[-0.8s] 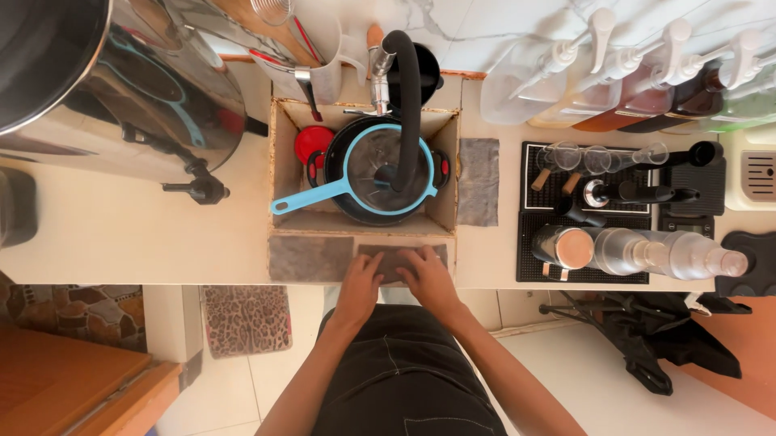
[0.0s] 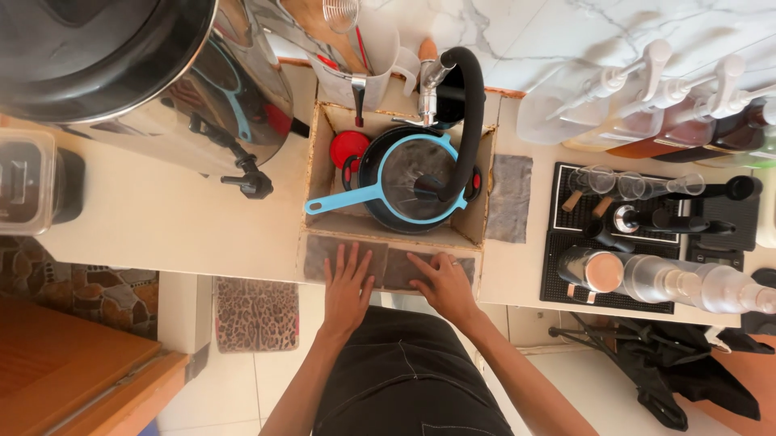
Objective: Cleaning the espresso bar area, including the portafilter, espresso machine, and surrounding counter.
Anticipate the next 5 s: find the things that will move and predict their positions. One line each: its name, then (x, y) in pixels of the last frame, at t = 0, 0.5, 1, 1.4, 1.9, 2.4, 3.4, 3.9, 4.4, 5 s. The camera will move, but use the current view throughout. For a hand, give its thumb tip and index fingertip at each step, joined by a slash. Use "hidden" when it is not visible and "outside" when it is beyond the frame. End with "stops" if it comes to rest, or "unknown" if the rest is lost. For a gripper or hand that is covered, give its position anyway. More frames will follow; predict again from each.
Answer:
blue-handled mesh strainer: (413, 180) (402, 189) (420, 200) (409, 191) (416, 190) (412, 196) (429, 191) (430, 190) (422, 213) (397, 195)
left hand: (371, 276)/(369, 250) (354, 216)/(346, 200) (385, 250)/(391, 245) (349, 239)/(355, 235) (355, 251)/(364, 249) (384, 226)/(381, 209) (446, 205)/(451, 181) (434, 184)/(436, 153) (397, 180)/(400, 168) (387, 178)/(394, 175)
right hand: (414, 282)/(410, 255) (406, 264)/(402, 250) (407, 229)/(392, 228) (412, 244)/(400, 235) (433, 227)/(429, 237) (436, 245)/(451, 239) (444, 261)/(440, 232) (443, 257)/(446, 229) (439, 264)/(431, 247) (418, 246)/(416, 260)

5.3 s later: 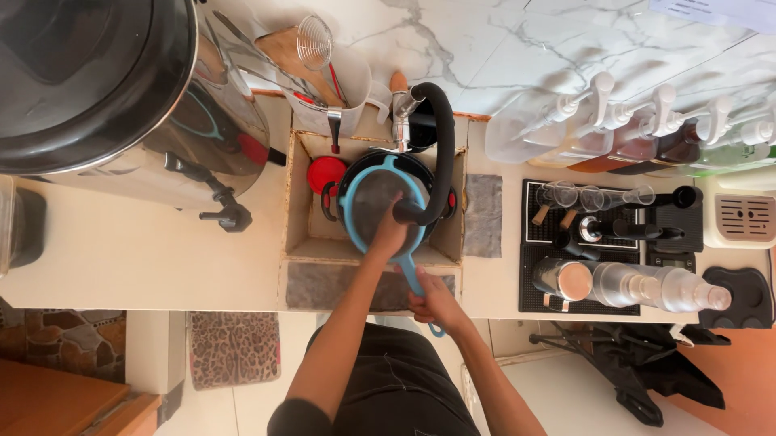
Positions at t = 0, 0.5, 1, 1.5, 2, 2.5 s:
blue-handled mesh strainer: (387, 216) (411, 220) (417, 223) (430, 215) (388, 202) (395, 196)
left hand: (405, 210)/(414, 207) (409, 223)/(410, 215) (386, 222)/(384, 217) (356, 202)/(364, 201) (312, 190)/(315, 185) (321, 209)/(328, 204)
right hand: (420, 266)/(402, 275) (447, 267)/(419, 271) (445, 279)/(424, 283) (436, 273)/(426, 278) (412, 248)/(403, 257) (414, 249)/(411, 251)

